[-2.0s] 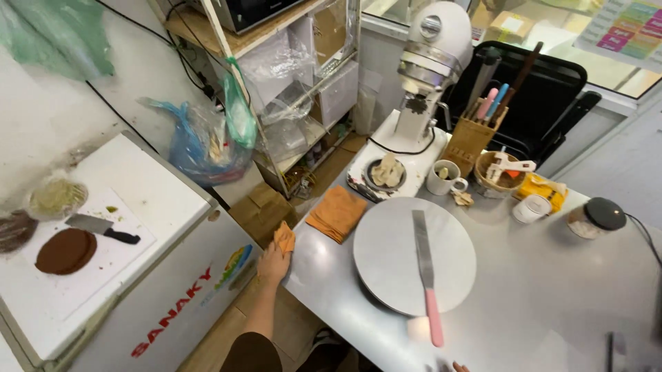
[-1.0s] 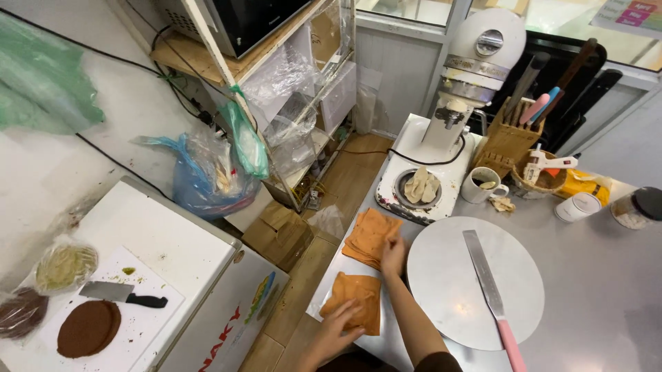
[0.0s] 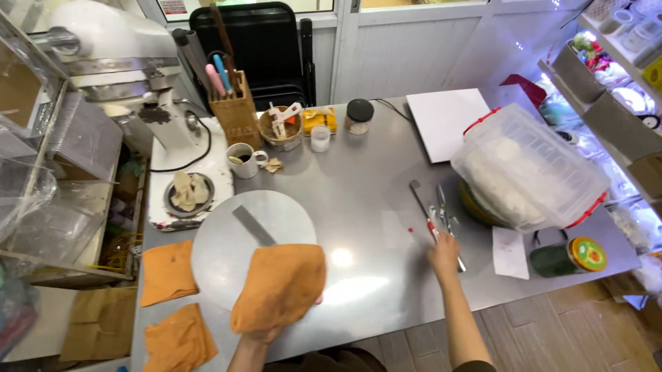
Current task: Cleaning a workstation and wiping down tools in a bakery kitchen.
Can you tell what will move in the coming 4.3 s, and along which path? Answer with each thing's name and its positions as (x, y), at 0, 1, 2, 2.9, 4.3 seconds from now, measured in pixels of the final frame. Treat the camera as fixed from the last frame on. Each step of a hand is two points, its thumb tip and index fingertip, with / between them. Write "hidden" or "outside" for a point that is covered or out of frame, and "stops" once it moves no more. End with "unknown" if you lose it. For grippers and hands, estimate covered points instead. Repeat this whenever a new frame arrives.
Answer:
orange cloth: (277, 286) (343, 230) (301, 229) (276, 242) (292, 294)
long steel cake knife: (429, 220) (323, 190) (289, 194) (381, 227) (376, 214)
left hand: (259, 288)/(281, 264) (342, 222)/(339, 217) (310, 235)/(312, 214) (218, 278)/(253, 237) (258, 301)/(276, 278)
right hand: (430, 248)/(434, 231) (344, 253)/(349, 244) (316, 254)/(319, 255) (378, 266)/(383, 243) (370, 238)/(385, 225)

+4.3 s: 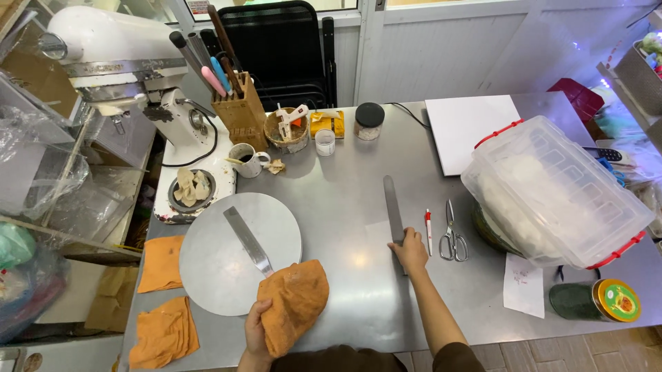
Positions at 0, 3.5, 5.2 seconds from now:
orange cloth: (293, 303) (319, 329) (146, 255)
long steel cake knife: (396, 222) (376, 190) (376, 190)
small white paper note: (523, 285) (568, 305) hidden
left hand: (267, 300)/(288, 278) (299, 344)/(320, 319) (201, 250)/(171, 241)
right hand: (389, 244)/(407, 232) (512, 285)/(536, 286) unknown

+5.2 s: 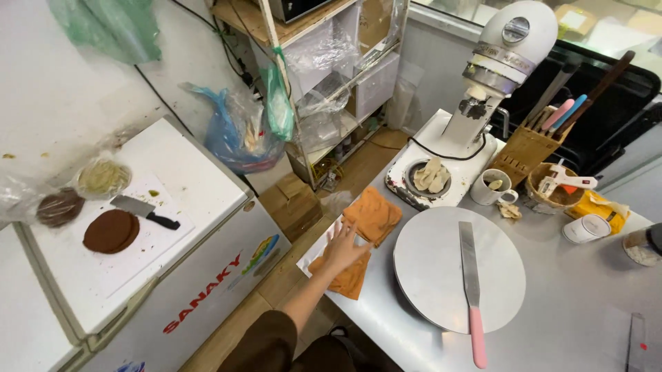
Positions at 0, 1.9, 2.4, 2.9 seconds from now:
orange cloth: (346, 274) outside outside outside
left hand: (372, 247)/(355, 220) outside outside outside

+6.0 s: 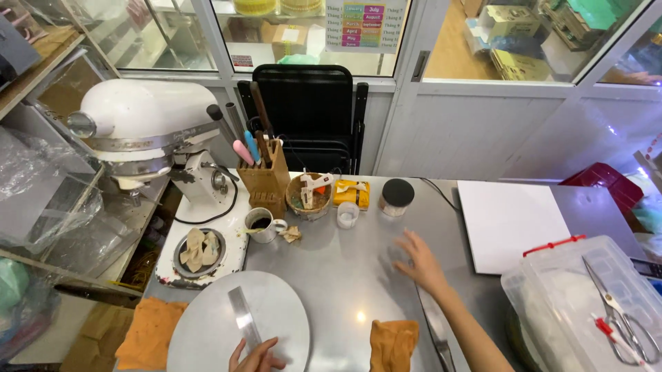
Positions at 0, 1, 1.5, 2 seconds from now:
glass jar with black lid: (395, 198) outside outside hidden
right hand: (393, 269)/(397, 243) outside outside outside/(309, 362)

